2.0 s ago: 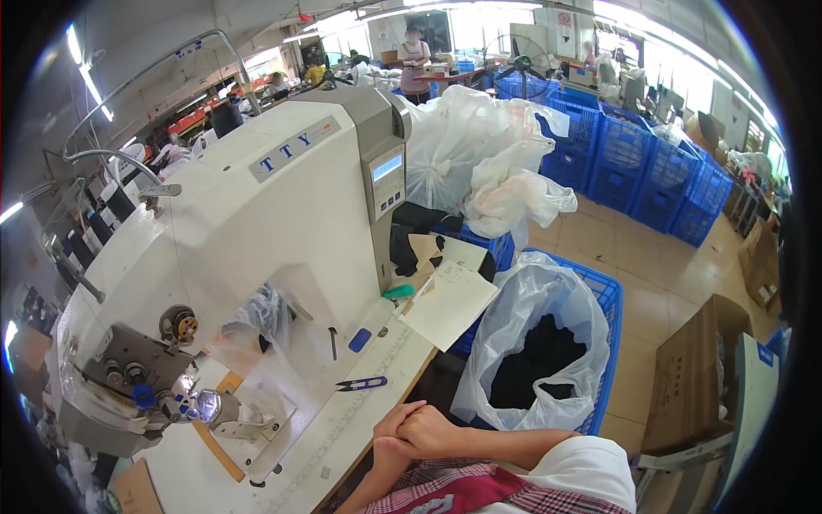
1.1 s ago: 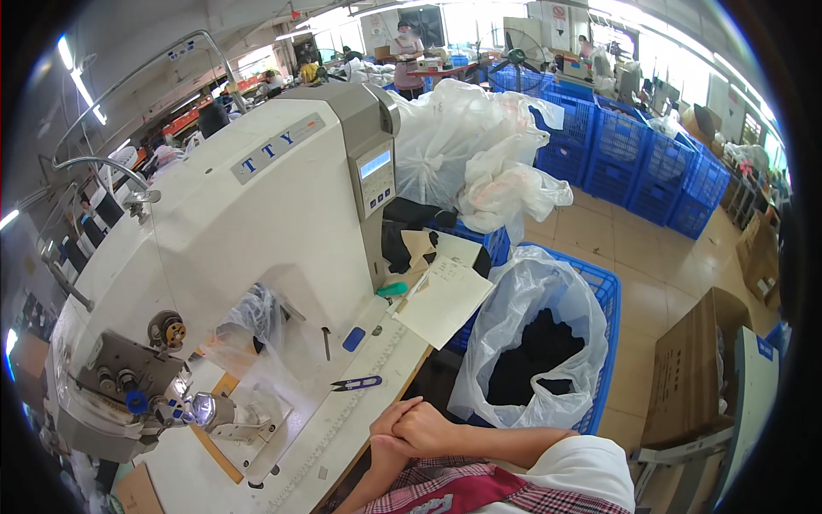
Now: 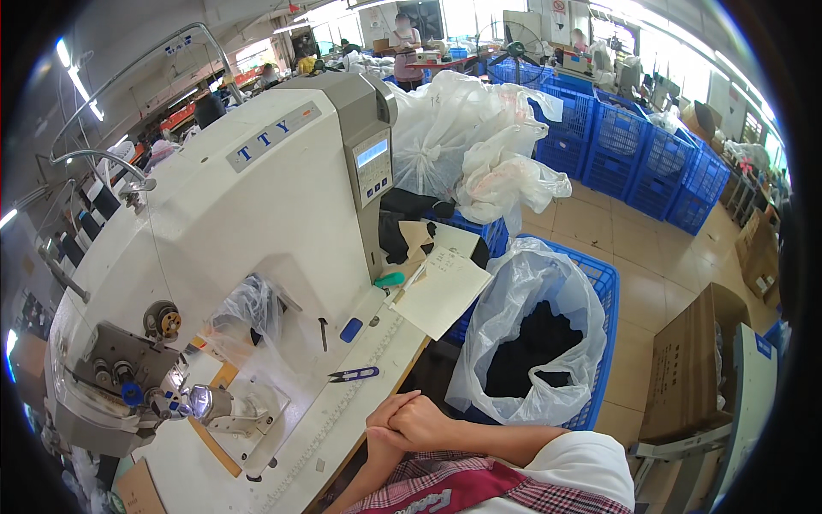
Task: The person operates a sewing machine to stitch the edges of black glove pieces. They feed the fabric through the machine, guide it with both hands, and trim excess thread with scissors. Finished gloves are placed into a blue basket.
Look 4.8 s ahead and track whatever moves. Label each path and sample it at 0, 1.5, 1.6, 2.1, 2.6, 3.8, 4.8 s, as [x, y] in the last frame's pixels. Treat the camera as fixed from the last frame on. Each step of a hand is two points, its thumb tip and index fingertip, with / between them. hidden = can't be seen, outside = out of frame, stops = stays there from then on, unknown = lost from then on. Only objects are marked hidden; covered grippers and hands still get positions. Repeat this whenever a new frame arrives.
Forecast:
left hand: [412, 412]/[416, 393] [413, 414]/[417, 394] [412, 414]/[417, 394] [407, 413]/[416, 392] [403, 424]/[405, 397] [383, 468]/[384, 454] outside
right hand: [371, 433]/[390, 428] [373, 433]/[399, 430] [374, 433]/[400, 430] [368, 435]/[397, 429] [384, 442]/[385, 432] [373, 284]/[368, 283] [309, 459]/[317, 453]

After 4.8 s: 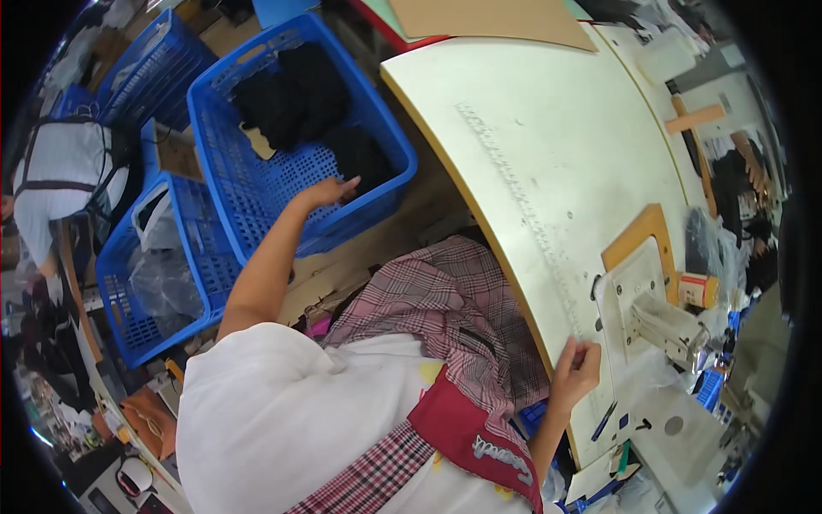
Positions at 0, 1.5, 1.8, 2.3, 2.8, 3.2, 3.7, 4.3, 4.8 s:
stack of black fabric pieces: [362, 157] hidden hidden [594, 240] [592, 312] [592, 330] [593, 328] [616, 347] [616, 347]
left hand: [361, 184]/[353, 197] [388, 108]/[389, 118] [461, 79]/[462, 86] [603, 226]/[603, 235] [601, 230]/[602, 213] [605, 304]/[618, 266] [590, 257]/[605, 209] [260, 129]/[248, 148] [279, 106]/[282, 122]
right hand: [573, 338]/[575, 353] [561, 324]/[561, 338] [540, 307]/[544, 316] [556, 332]/[585, 299] [596, 373]/[599, 353] [607, 379]/[616, 382] [625, 377]/[625, 382] [516, 328]/[516, 325] [508, 330]/[508, 328]

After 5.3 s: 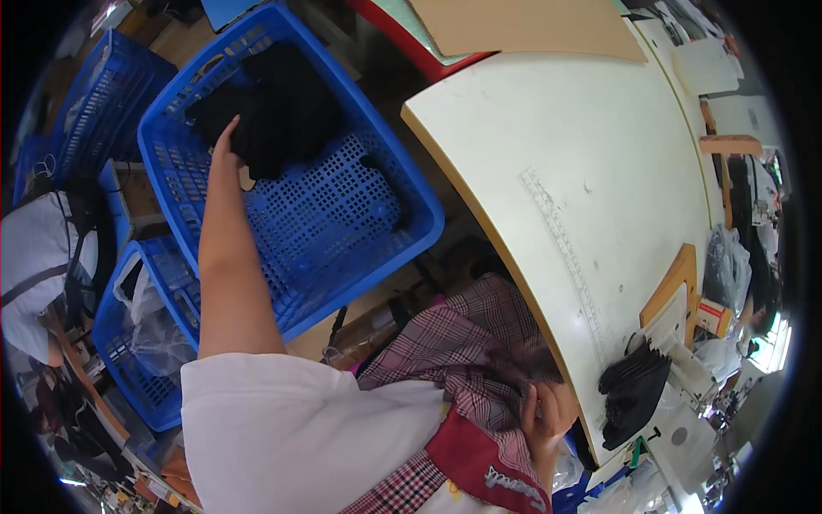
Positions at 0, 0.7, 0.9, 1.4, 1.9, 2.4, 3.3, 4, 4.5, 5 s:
stack of black fabric pieces: [247, 128] [647, 391] [655, 414] [643, 440] [629, 476] [566, 454] [651, 411] [661, 425] [655, 419] [656, 431]
left hand: [236, 116]/[247, 121] [519, 346]/[527, 254] [580, 352]/[562, 272] [596, 386]/[595, 305] [584, 451]/[609, 321] [515, 424]/[578, 371] [675, 364]/[657, 334] [634, 394]/[684, 372] [625, 408]/[684, 373] [628, 413]/[687, 386]
right hand: [533, 386]/[537, 384] [558, 391]/[590, 293] [582, 407]/[602, 325] [558, 429]/[634, 352] [569, 449]/[637, 398] [527, 437]/[572, 375] [662, 411]/[657, 386] [652, 421]/[668, 422] [650, 416]/[660, 411] [652, 429]/[671, 423]

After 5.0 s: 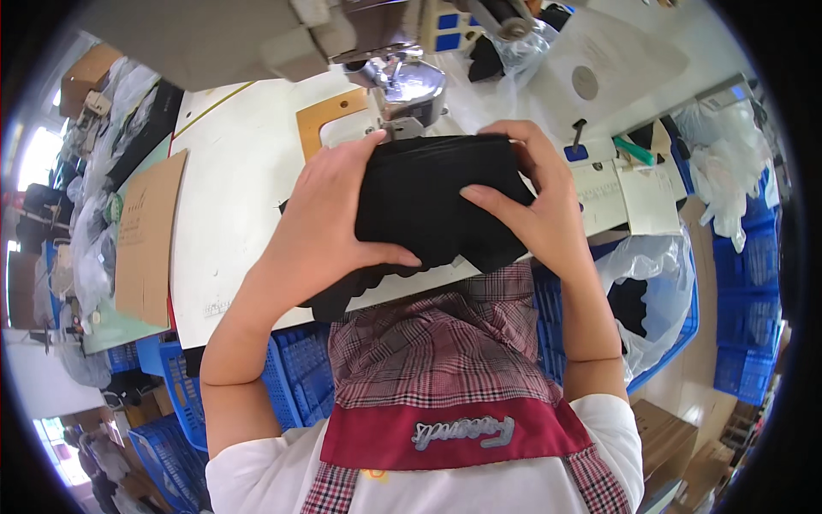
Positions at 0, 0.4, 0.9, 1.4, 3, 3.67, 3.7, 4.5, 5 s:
stack of black fabric pieces: [430, 209] [432, 213] [400, 229] stops
black fabric piece: hidden hidden hidden [417, 208] [372, 177] [367, 180] [367, 180] [387, 174] [403, 166]
left hand: [405, 253]/[386, 139] [402, 251]/[389, 139] [202, 272]/[198, 223] [238, 231]/[228, 197] [379, 104]/[381, 107] [369, 117]/[373, 121] [366, 122]/[372, 125] [370, 115]/[377, 116] [349, 133]/[356, 123]
right hand: [468, 192]/[488, 135] [480, 203]/[480, 154] [491, 179]/[510, 133] [492, 187]/[518, 168] [439, 148]/[415, 103] [434, 151]/[410, 108] [434, 153]/[411, 109] [435, 158]/[407, 113] [442, 159]/[410, 123]

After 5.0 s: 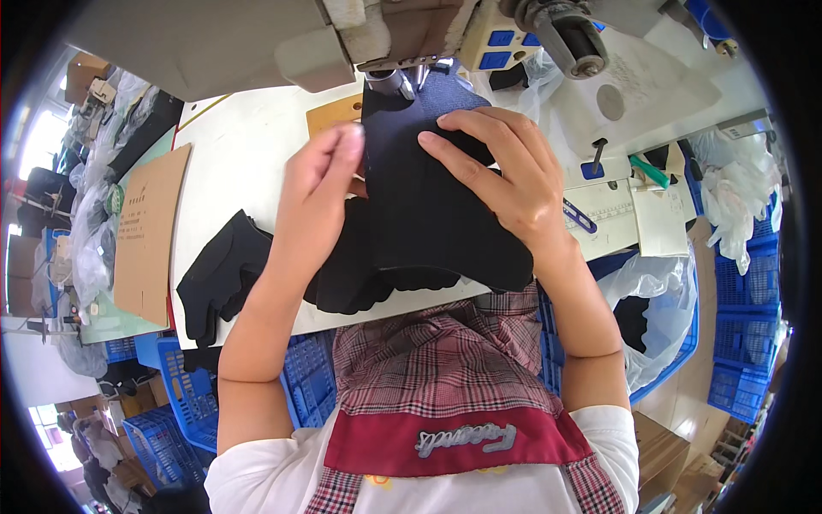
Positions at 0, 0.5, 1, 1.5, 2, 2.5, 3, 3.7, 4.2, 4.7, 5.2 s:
black fabric piece: [424, 180] [431, 152] [426, 125] [433, 97] [439, 87] [437, 79] [406, 86] [260, 112] [251, 137] stops
black fabric piece: hidden hidden hidden hidden hidden hidden hidden [405, 231] [423, 223] [403, 206] [393, 193]
left hand: [368, 140]/[375, 129] [366, 170]/[395, 132] [369, 140]/[395, 105] [375, 128]/[392, 97] [389, 126]/[387, 107] [376, 108]/[376, 97] [345, 111]/[362, 156] [252, 109]/[248, 123] [332, 154]/[322, 143] [401, 128]/[399, 142] [394, 109]/[400, 117]
right hand: [465, 174]/[436, 135] [494, 212]/[468, 164] [471, 165]/[440, 122] [455, 156]/[434, 119] [456, 149]/[442, 113] [462, 134]/[449, 102] [462, 142]/[453, 104] [489, 201]/[505, 159] [493, 184]/[502, 160] [486, 205]/[452, 144] [464, 158]/[436, 116]

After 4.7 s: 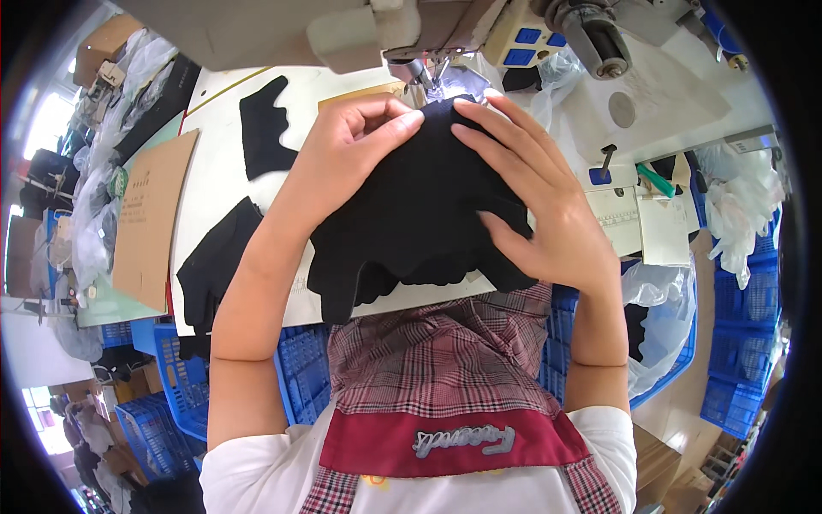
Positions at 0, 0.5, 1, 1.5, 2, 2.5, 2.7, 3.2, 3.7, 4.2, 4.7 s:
black fabric piece: [414, 199] [403, 186] [389, 180] [394, 179] [394, 169] [395, 166] [394, 167] [389, 178] [415, 293] [431, 307] [435, 289]
left hand: [416, 121]/[413, 136] [411, 102]/[415, 111] [406, 108]/[408, 112] [403, 112]/[404, 118] [400, 106]/[401, 114] [398, 107]/[399, 111] [403, 110]/[402, 114] [399, 127]/[402, 133] [403, 277]/[391, 268] [415, 302]/[402, 291] [444, 258]/[432, 256]
right hand: [496, 203]/[468, 140] [477, 155]/[452, 111] [473, 149]/[453, 109] [472, 151]/[452, 110] [472, 147]/[449, 106] [487, 144]/[470, 104] [490, 141]/[472, 105] [477, 158]/[467, 122] [506, 135]/[508, 124] [473, 247]/[469, 241] [463, 225]/[462, 231]

